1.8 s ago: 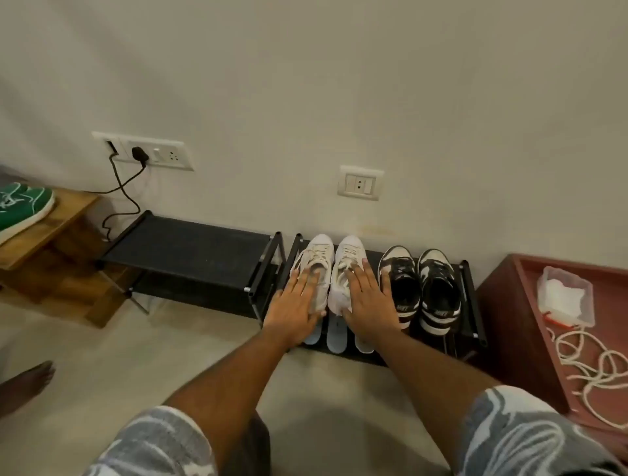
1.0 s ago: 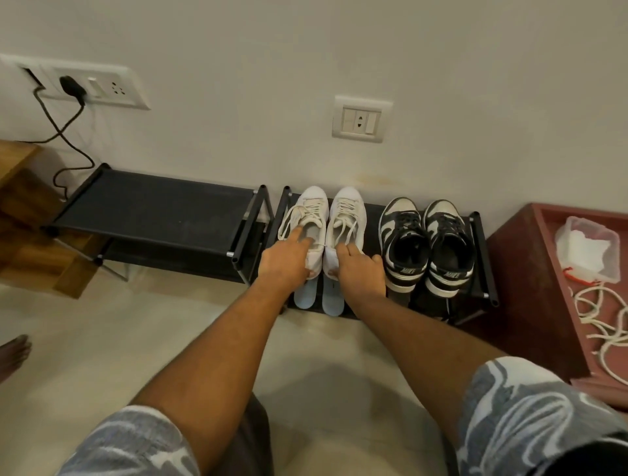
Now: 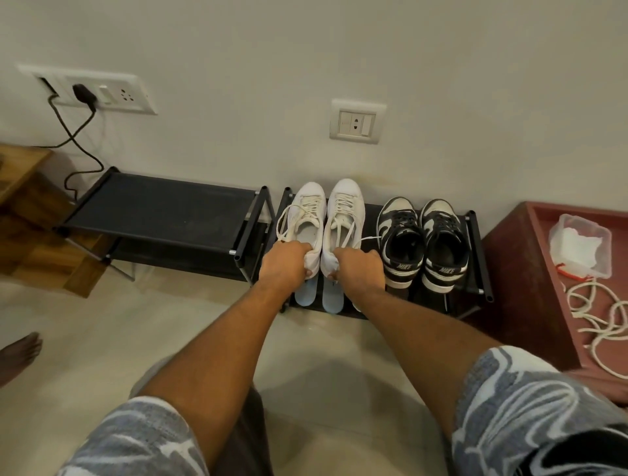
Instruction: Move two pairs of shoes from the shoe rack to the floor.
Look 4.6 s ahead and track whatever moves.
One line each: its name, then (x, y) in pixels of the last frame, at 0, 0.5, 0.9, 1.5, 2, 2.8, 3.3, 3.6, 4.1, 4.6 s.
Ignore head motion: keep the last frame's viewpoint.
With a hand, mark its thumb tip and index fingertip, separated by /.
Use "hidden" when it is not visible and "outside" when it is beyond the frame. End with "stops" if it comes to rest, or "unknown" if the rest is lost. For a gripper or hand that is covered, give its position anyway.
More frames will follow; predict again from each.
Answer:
white sneaker: (306, 220) (299, 323) (311, 371) (318, 361) (318, 342) (316, 340) (319, 336) (354, 402) stops
white sneaker: (343, 219) (339, 291) (345, 334) (342, 365) (341, 359) (340, 359) (340, 353) (339, 364) stops
left hand: (306, 267)/(309, 255) (300, 356)/(304, 343) (295, 402)/(307, 375) (307, 418)/(312, 399) (307, 402)/(310, 392) (305, 401)/(306, 393) (307, 386)/(313, 370) (305, 365)/(309, 355) (381, 337)/(376, 302) (402, 287)/(404, 252)
right hand: (334, 271)/(338, 264) (332, 358)/(338, 346) (335, 406)/(340, 392) (335, 426)/(337, 419) (341, 417)/(340, 414) (347, 429)/(344, 419) (335, 396)/(333, 388) (350, 387)/(342, 363) (422, 363)/(416, 326) (439, 284)/(443, 257)

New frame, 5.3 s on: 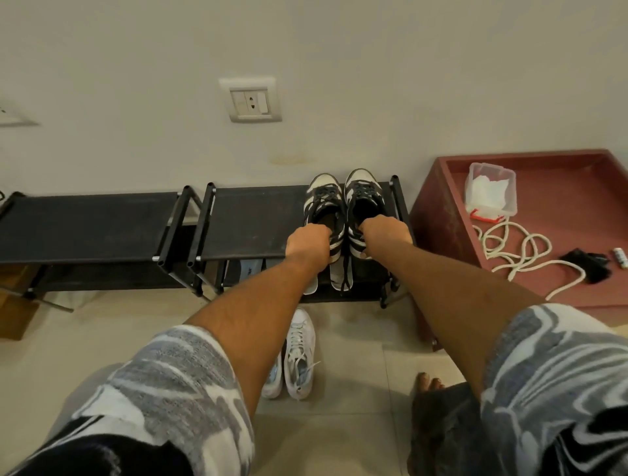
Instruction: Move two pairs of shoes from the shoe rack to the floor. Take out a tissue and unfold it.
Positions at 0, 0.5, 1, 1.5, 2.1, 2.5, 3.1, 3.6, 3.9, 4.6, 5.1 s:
black and white sneaker: (325, 209) (336, 245) (340, 322) (332, 341) (331, 345) (333, 347) (334, 345) (335, 353) stops
black and white sneaker: (365, 205) (382, 234) (385, 317) (369, 337) (363, 341) (363, 342) (365, 340) (365, 347) stops
left hand: (325, 251)/(324, 246) (335, 307)/(339, 301) (340, 387)/(343, 377) (327, 392)/(338, 388) (330, 389)/(337, 386) (332, 392)/(338, 391) (328, 388)/(333, 386) (333, 367)/(338, 351) (364, 324)/(368, 298) (459, 257)/(469, 219) (452, 225)/(465, 198)
right hand: (371, 249)/(369, 237) (392, 302)/(389, 292) (390, 388)/(390, 378) (381, 384)/(375, 382) (375, 384)/(373, 385) (373, 385)/(374, 387) (373, 385)/(373, 385) (367, 366)/(366, 361) (388, 320)/(382, 285) (465, 259)/(482, 215) (490, 205)/(489, 195)

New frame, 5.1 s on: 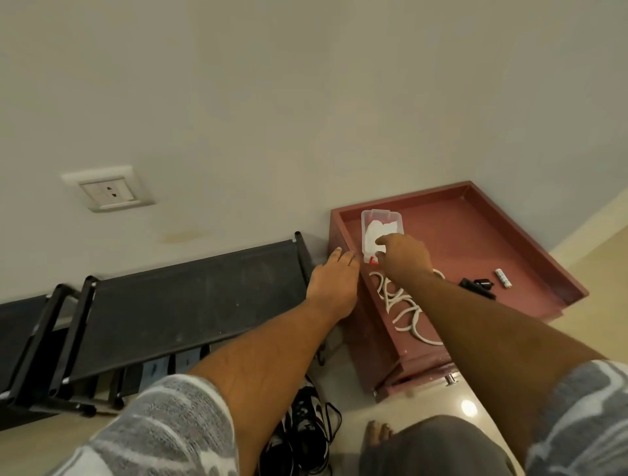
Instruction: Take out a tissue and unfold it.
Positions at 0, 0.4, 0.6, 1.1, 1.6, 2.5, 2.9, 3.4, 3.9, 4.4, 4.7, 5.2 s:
white tissue: (378, 234) (373, 235) (373, 234) (378, 232) (333, 221) (195, 296) (196, 312) (192, 309) (186, 302) (186, 309) (180, 306) (195, 295)
left hand: (349, 280)/(356, 251) (349, 262)/(356, 234) (349, 263)/(357, 235) (344, 239)/(349, 225) (315, 201)/(338, 228) (178, 301)/(191, 302) (188, 310)/(191, 305) (182, 308)/(183, 303) (158, 302)/(163, 297) (165, 298)/(169, 295) (123, 288)/(167, 283) (176, 293)/(164, 286)
right hand: (379, 254)/(378, 243) (374, 251)/(383, 240) (381, 247)/(387, 239) (383, 224)/(384, 227) (345, 223)/(338, 226) (210, 297)/(201, 294) (198, 300)/(210, 287) (203, 298)/(200, 296) (206, 297)/(201, 292) (196, 306)/(188, 293) (170, 304)/(180, 293) (198, 292)/(200, 287)

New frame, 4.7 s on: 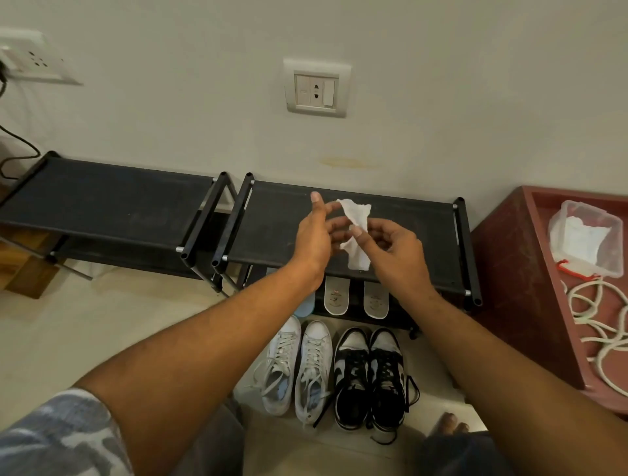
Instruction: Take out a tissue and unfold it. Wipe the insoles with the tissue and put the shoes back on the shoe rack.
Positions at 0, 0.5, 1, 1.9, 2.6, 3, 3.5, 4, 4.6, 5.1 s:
white tissue: (356, 234) (370, 227) (375, 223) (345, 207) (350, 216) (363, 221) (379, 223) (369, 241) (356, 231) (334, 243)
left hand: (315, 195)/(344, 206) (363, 220)/(339, 207) (359, 229)/(364, 235) (337, 215)/(350, 214) (335, 214)/(345, 215) (343, 223)/(354, 226) (355, 224)/(361, 233) (345, 218)/(365, 237) (346, 225)/(345, 233) (294, 284)/(293, 298)
right hand: (357, 228)/(361, 220) (377, 226)/(375, 221) (385, 223)/(388, 215) (357, 240)/(362, 236) (342, 256)/(338, 264) (365, 226)/(358, 236) (378, 228)/(381, 219) (378, 246)/(367, 235) (377, 216)/(351, 231) (334, 243)/(338, 235)

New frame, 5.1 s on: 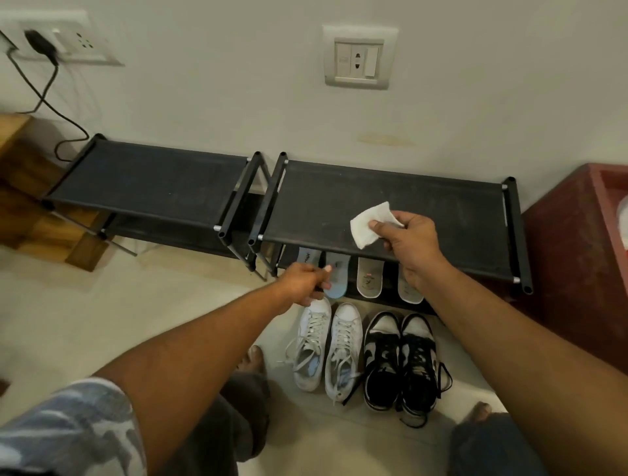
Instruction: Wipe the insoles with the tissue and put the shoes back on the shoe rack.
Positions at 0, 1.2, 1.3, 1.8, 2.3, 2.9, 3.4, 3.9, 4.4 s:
white tissue: (373, 224) (343, 267) (346, 270) (402, 244) (424, 205) (416, 224) (356, 231) (346, 223) (350, 212)
light blue insole: (308, 257) (289, 270) (288, 276) (336, 268) (373, 195) (392, 214) (372, 194) (356, 196) (360, 182)
left hand: (329, 265)/(327, 279) (282, 286)/(275, 286) (275, 293)/(269, 289) (313, 249)/(324, 249) (344, 201)/(353, 197) (363, 220)/(375, 215) (345, 210)/(361, 209) (333, 214)/(348, 213) (338, 202)/(353, 202)
right hand: (373, 223)/(377, 216) (338, 266)/(342, 251) (340, 270)/(344, 255) (401, 242)/(406, 231) (426, 205)/(430, 194) (423, 232)/(420, 209) (362, 244)/(350, 234) (348, 248)/(334, 233) (359, 235)/(341, 215)

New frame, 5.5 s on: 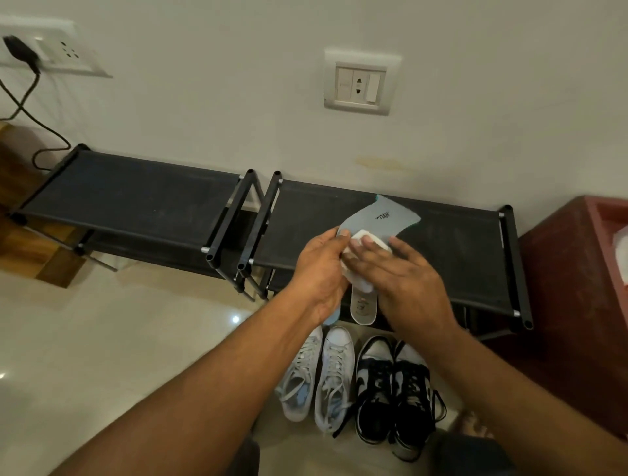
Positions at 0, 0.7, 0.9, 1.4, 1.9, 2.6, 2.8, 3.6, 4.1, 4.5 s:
white tissue: (364, 250) (363, 249) (371, 244) (360, 239) (359, 240) (354, 242) (361, 235) (362, 243) stops
light blue insole: (380, 220) (376, 218) (378, 217) (381, 223) (380, 222) (380, 223) (385, 220) (370, 212) (375, 210) (358, 217)
left hand: (350, 234)/(366, 234) (349, 232)/(365, 232) (352, 234)/(370, 236) (339, 216)/(358, 234) (329, 215)/(361, 233) (327, 213)/(363, 232) (333, 211)/(364, 230) (332, 221)/(352, 229) (330, 219)/(350, 228) (326, 217)/(347, 226)
right hand: (369, 273)/(349, 252) (380, 266)/(359, 242) (386, 259)/(367, 234) (366, 264)/(347, 239) (371, 263)/(351, 235) (374, 258)/(355, 229) (383, 250)/(367, 221) (387, 261)/(367, 228) stops

